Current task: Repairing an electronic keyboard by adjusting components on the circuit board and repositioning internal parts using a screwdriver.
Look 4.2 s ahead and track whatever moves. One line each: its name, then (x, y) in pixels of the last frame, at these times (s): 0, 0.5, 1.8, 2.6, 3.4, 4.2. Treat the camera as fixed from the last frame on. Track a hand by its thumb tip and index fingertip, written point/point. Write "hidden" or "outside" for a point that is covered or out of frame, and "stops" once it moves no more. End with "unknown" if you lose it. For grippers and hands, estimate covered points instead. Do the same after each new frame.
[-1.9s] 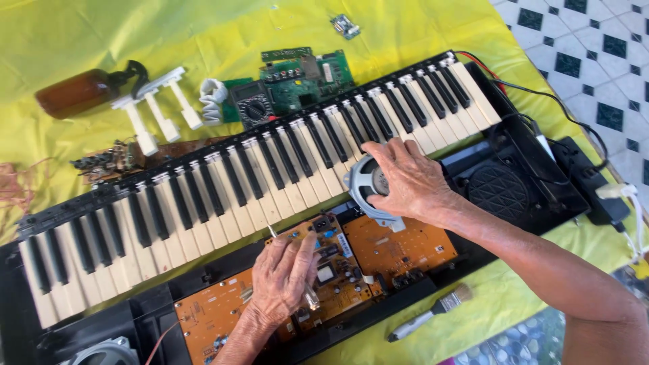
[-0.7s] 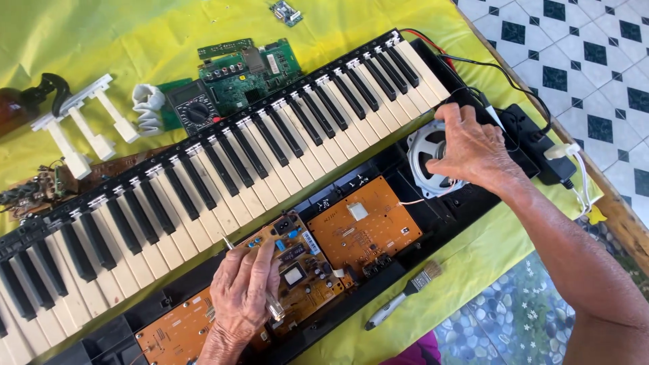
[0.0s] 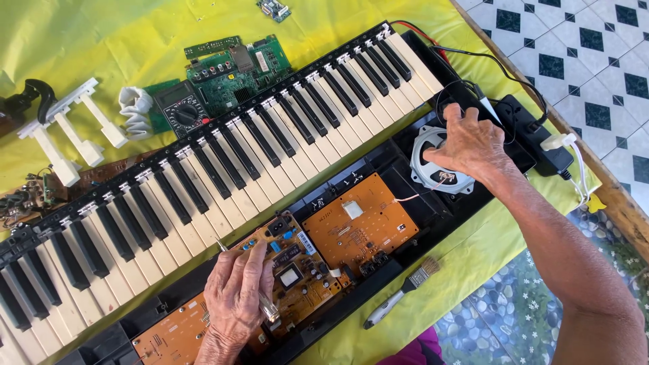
silver-framed speaker: (443, 160) (442, 162) (418, 184) (418, 184) hidden hidden
clear-handled screwdriver: (261, 298) (254, 302) (254, 228) (284, 219) (283, 232) (312, 182)
left hand: (271, 261)/(261, 241) (253, 258)/(246, 243) (219, 249)/(226, 250) (254, 234)/(254, 237) (260, 228)/(257, 228) (271, 225)/(261, 221)
right hand: (430, 153)/(452, 118) (416, 149)/(445, 118) (255, 227)/(258, 223) (283, 219)/(280, 215) (273, 235)/(272, 218) (310, 185)/(323, 192)

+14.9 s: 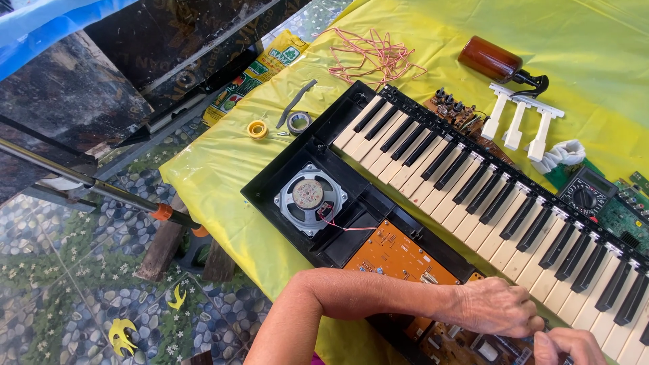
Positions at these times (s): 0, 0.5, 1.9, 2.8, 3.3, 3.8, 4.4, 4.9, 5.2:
clear-handled screwdriver: (559, 359) (565, 362) outside stops

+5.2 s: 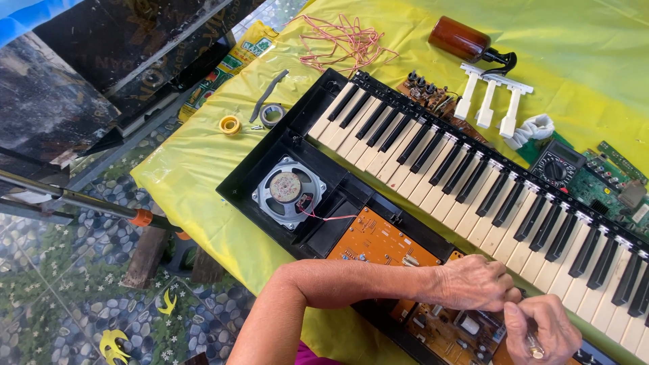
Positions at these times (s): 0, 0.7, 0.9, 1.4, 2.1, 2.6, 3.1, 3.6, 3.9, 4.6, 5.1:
clear-handled screwdriver: (530, 341) (531, 341) (530, 341) (531, 341) (531, 340) (532, 340) (531, 341) (534, 337) (602, 333) (575, 333) (562, 331)
left hand: (504, 289)/(500, 291) (504, 288)/(499, 292) (505, 289)/(499, 291) (504, 287)/(499, 292) (505, 291)/(498, 292) (506, 293)/(499, 291) (505, 295)/(498, 292) (504, 295)/(498, 291) (497, 279)/(503, 279) (499, 269)/(502, 277) (497, 288)/(501, 285)
right hand: (511, 299)/(515, 317) (510, 299)/(515, 317) (510, 300)/(515, 316) (510, 299)/(516, 318) (512, 300)/(515, 316) (514, 300)/(515, 316) (513, 300)/(517, 316) (511, 299)/(516, 311) (569, 308)/(584, 317) (556, 309)/(563, 315) (544, 310)/(553, 316)

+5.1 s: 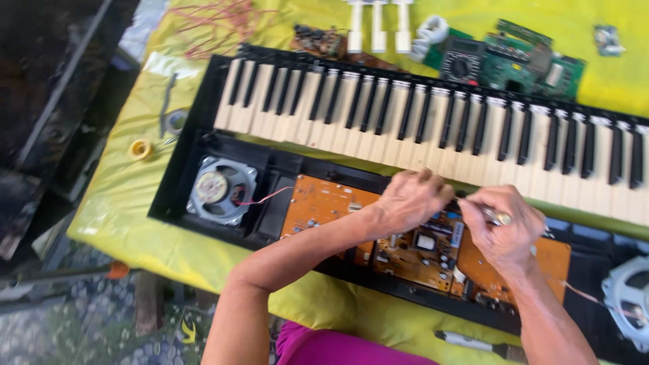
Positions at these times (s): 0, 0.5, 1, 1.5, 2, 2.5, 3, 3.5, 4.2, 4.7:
clear-handled screwdriver: (485, 211) (480, 209) (473, 217) (476, 217) (491, 217) (476, 214) (475, 219) (480, 224) (510, 216) (502, 218)
left hand: (436, 196)/(438, 191) (437, 190)/(440, 190) (443, 194)/(446, 187) (435, 193)/(439, 189) (436, 198)/(436, 190) (440, 192)/(443, 186) (435, 189)/(442, 185) (435, 191)/(437, 193) (427, 169)/(430, 178) (421, 191)/(423, 193)
right hand: (464, 199)/(475, 200) (459, 195)/(470, 200) (456, 198)/(463, 205) (457, 198)/(464, 205) (483, 198)/(484, 206) (459, 195)/(468, 202) (459, 194)/(463, 206) (460, 199)/(468, 215) (504, 193)/(496, 210) (487, 194)/(483, 209)

